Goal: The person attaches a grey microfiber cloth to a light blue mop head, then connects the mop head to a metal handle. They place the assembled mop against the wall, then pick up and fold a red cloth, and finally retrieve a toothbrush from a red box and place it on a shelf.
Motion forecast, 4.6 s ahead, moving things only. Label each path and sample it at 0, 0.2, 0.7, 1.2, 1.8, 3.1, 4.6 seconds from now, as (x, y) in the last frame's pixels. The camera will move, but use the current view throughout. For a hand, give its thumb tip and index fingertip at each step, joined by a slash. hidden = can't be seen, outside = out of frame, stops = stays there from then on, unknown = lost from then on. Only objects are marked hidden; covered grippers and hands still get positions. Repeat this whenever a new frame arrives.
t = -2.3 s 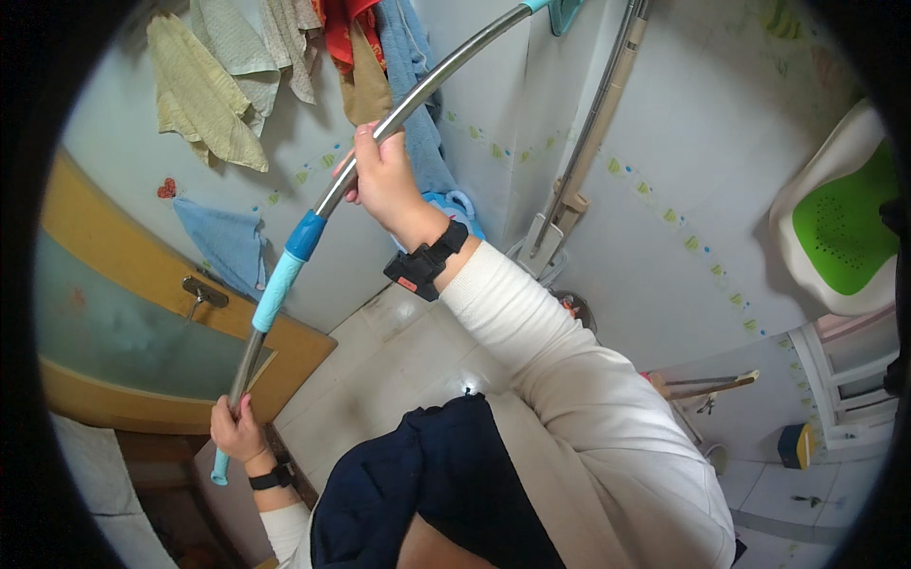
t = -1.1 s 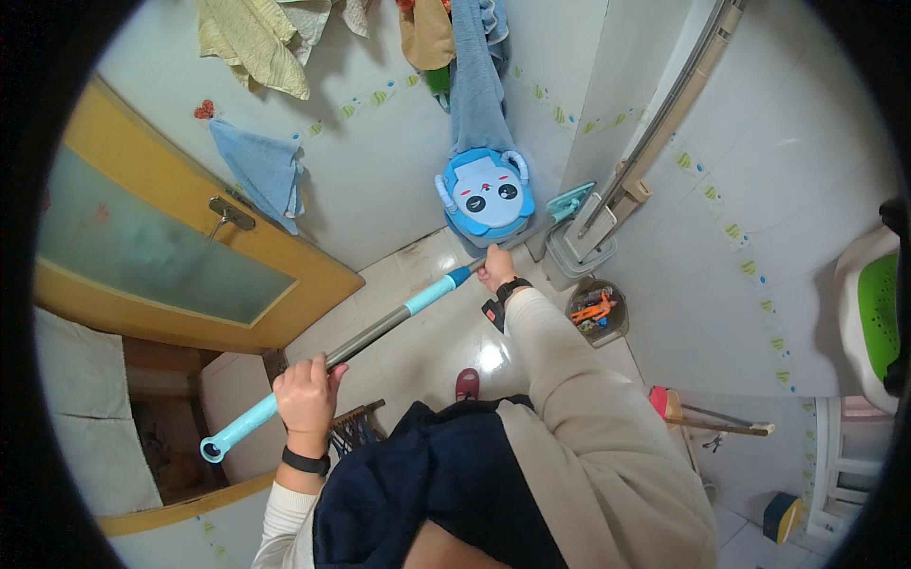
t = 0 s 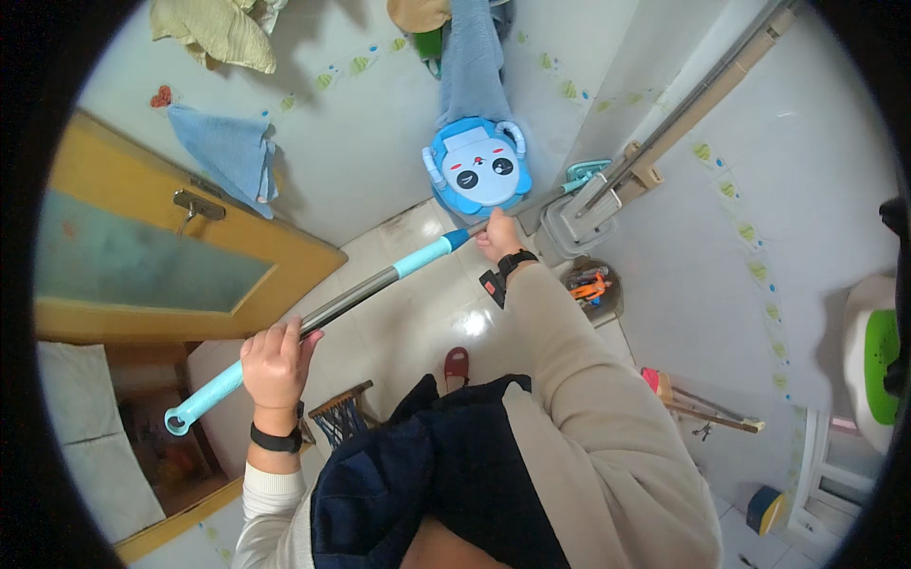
mop with light blue and metal handle: (455, 239) (451, 236) (354, 298) (404, 331) (338, 439) (238, 359) (196, 208)
left hand: (313, 336)/(293, 317) (315, 326)/(298, 306) (217, 396)/(194, 383) (196, 469)/(151, 467) (293, 401)/(264, 389) (257, 318)/(245, 303) (159, 165)/(155, 161)
right hand: (495, 207)/(485, 216) (492, 210)/(482, 220) (415, 250)/(407, 258) (440, 310)/(426, 322) (393, 275)/(401, 298) (256, 298)/(249, 281) (389, 214)/(394, 196)

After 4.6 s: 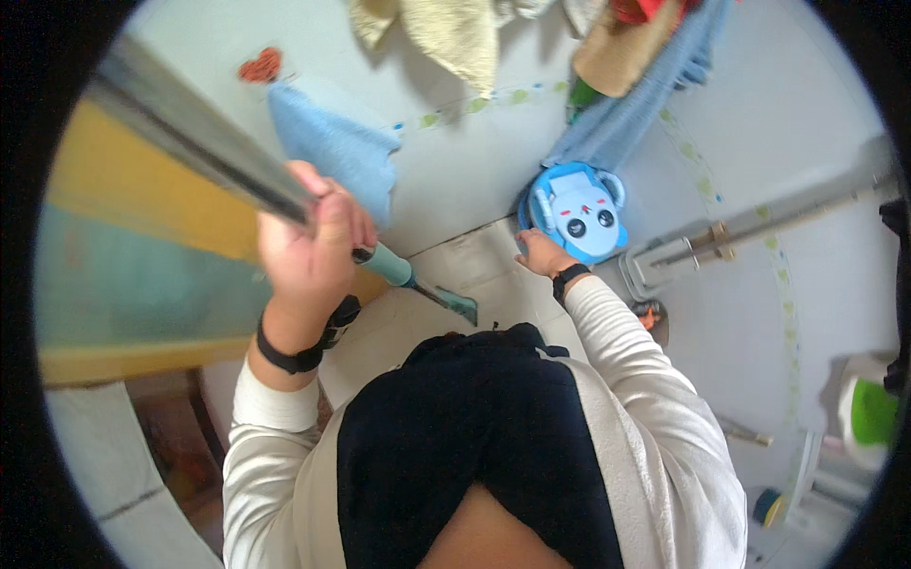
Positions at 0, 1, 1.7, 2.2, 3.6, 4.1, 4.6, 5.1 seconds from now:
mop with light blue and metal handle: (403, 276) (710, 241) (726, 220) (742, 208) hidden hidden hidden hidden
left hand: (340, 194)/(325, 184) (858, 220)/(844, 186) (774, 212)/(783, 177) (654, 176)/(657, 140) outside unknown
right hand: (517, 258)/(519, 238) (696, 282)/(704, 266) (718, 234)/(721, 237) (718, 225)/(739, 228) outside unknown

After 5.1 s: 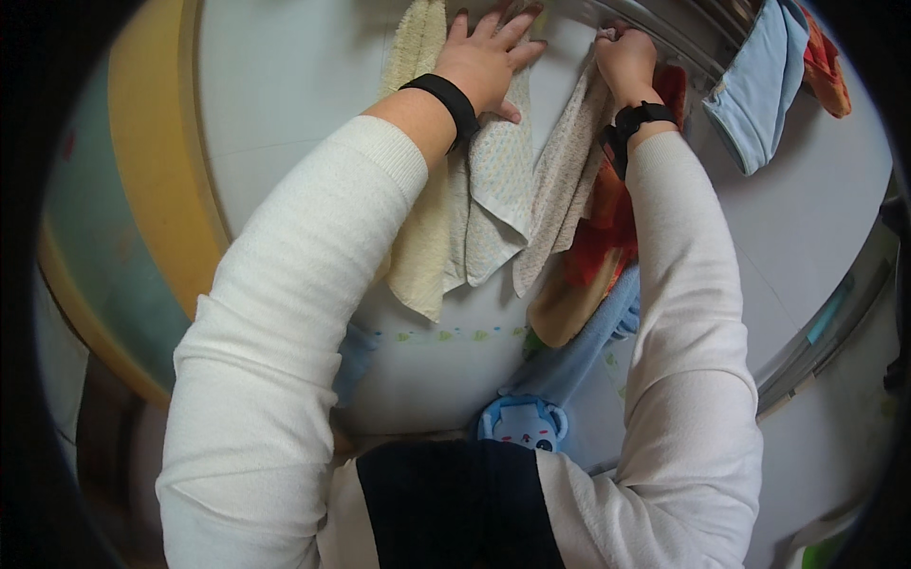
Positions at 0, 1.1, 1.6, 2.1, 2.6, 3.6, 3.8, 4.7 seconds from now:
red towel with gold pattern: (605, 216) (605, 216) (625, 180) (647, 212) (648, 200) (599, 204) (600, 219) (605, 203)
tan cloth: (569, 306) (569, 306) (569, 306) (569, 306) (569, 306) (569, 306) (598, 242) (552, 301)
left hand: (512, 116)/(538, 40) (511, 115)/(532, 40) (507, 113)/(526, 39) (576, 106)/(597, 42) (617, 151)/(615, 134) (601, 126)/(594, 126) (605, 119)/(592, 120) (670, 153)/(609, 98)
right hand: (600, 31)/(605, 27) (673, 61)/(676, 56) (643, 125)/(681, 116) (644, 175)/(655, 156) (661, 168)/(668, 162) (636, 169)/(639, 157) (643, 117)/(654, 110) (665, 75)/(649, 79)

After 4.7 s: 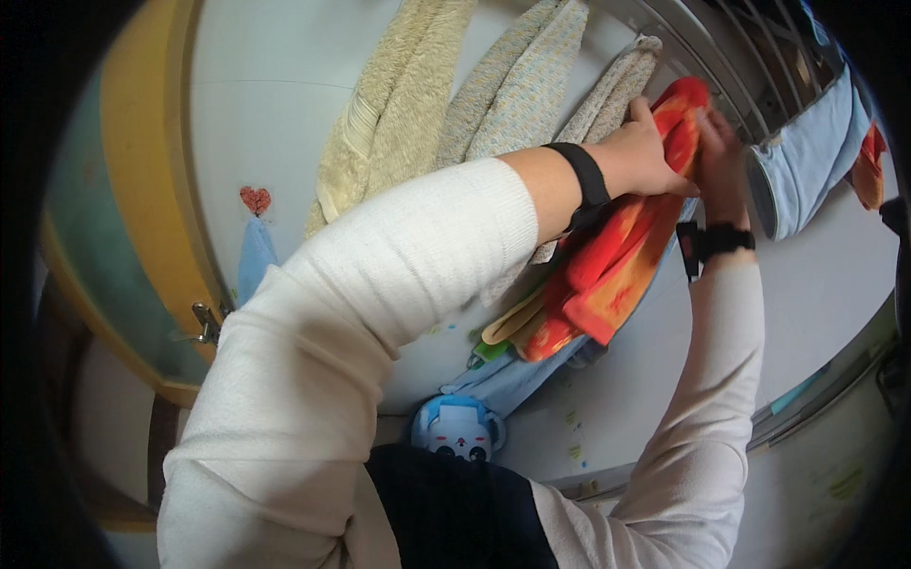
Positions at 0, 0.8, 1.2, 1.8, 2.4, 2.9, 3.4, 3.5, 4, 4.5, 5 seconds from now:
red towel with gold pattern: (626, 235) (584, 241) (613, 261) (622, 251) (642, 260) (640, 260) (625, 239) (621, 239) (619, 232) (628, 241) (644, 202)
tan cloth: (520, 316) (652, 232) (632, 297) (638, 298) (610, 338) (610, 338) (652, 304) (655, 308) (650, 280) (650, 299) (653, 295)
left hand: (687, 194)/(637, 119) (649, 179)/(629, 118) (701, 184)/(693, 108) (675, 186)/(665, 128) (680, 160)/(690, 139) (670, 162)/(695, 148) (616, 195)/(632, 188) (612, 195)/(630, 191) (603, 198)/(626, 195) (660, 221)/(652, 189) (721, 193)/(703, 188)
right hand: (704, 114)/(685, 113) (728, 135)/(723, 137) (719, 143)/(708, 140) (699, 138)/(697, 135) (662, 206)/(680, 209) (653, 237)/(644, 235) (725, 165)/(718, 163) (729, 147)/(717, 145) (732, 124)/(726, 127) (725, 160)/(723, 166) (741, 161)/(737, 161)

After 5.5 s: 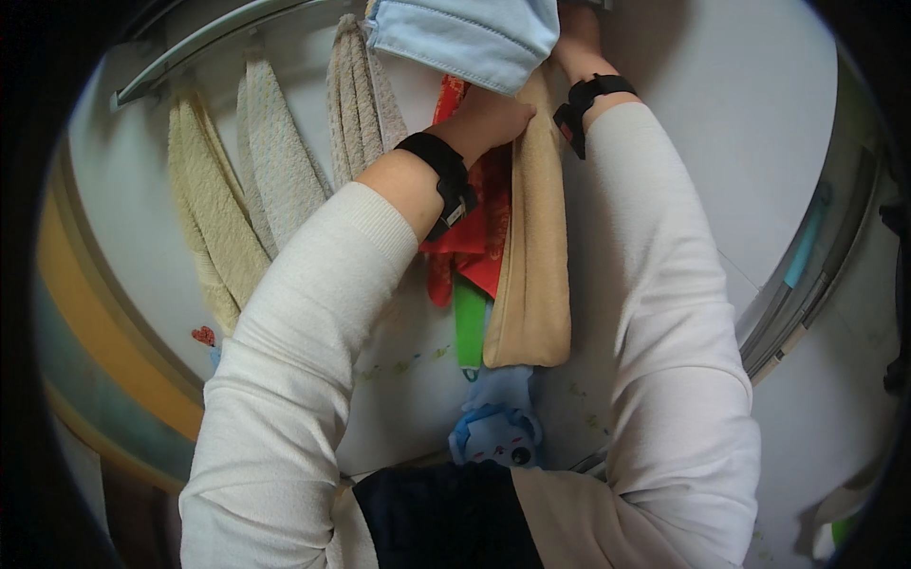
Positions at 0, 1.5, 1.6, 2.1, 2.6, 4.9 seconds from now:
tan cloth: (535, 228) (504, 292) stops
red towel with gold pattern: hidden hidden hidden hidden (421, 489) (395, 547)
left hand: (536, 110)/(510, 62) (428, 268)/(478, 178) (424, 269)/(474, 177) (409, 276)/(411, 150) (336, 498)/(370, 431) (356, 552)/(361, 549)

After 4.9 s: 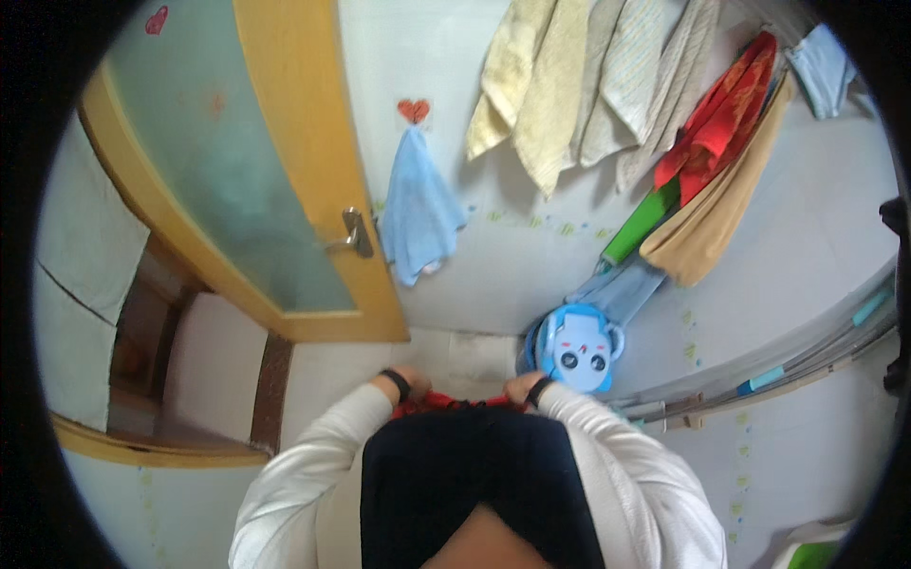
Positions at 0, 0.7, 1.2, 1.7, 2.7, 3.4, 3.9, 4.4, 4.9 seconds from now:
red towel with gold pattern: (458, 404) (531, 304) (653, 287) (738, 227) (741, 137) (762, 147) (733, 137) stops
left hand: (418, 397)/(421, 395) (541, 263)/(541, 257) (638, 203)/(645, 218) (750, 119)/(759, 136) (754, 64)/(761, 45) (712, 111)/(706, 90) (645, 216)/(677, 163) (415, 313)/(425, 266) (357, 274)/(361, 235)
right hand: (511, 397)/(513, 396) (584, 246)/(565, 243) (680, 206)/(657, 192) (759, 152)/(742, 140) (771, 59)/(764, 54) (763, 173)/(774, 157) (632, 262)/(640, 236) (548, 322)/(552, 326) unknown

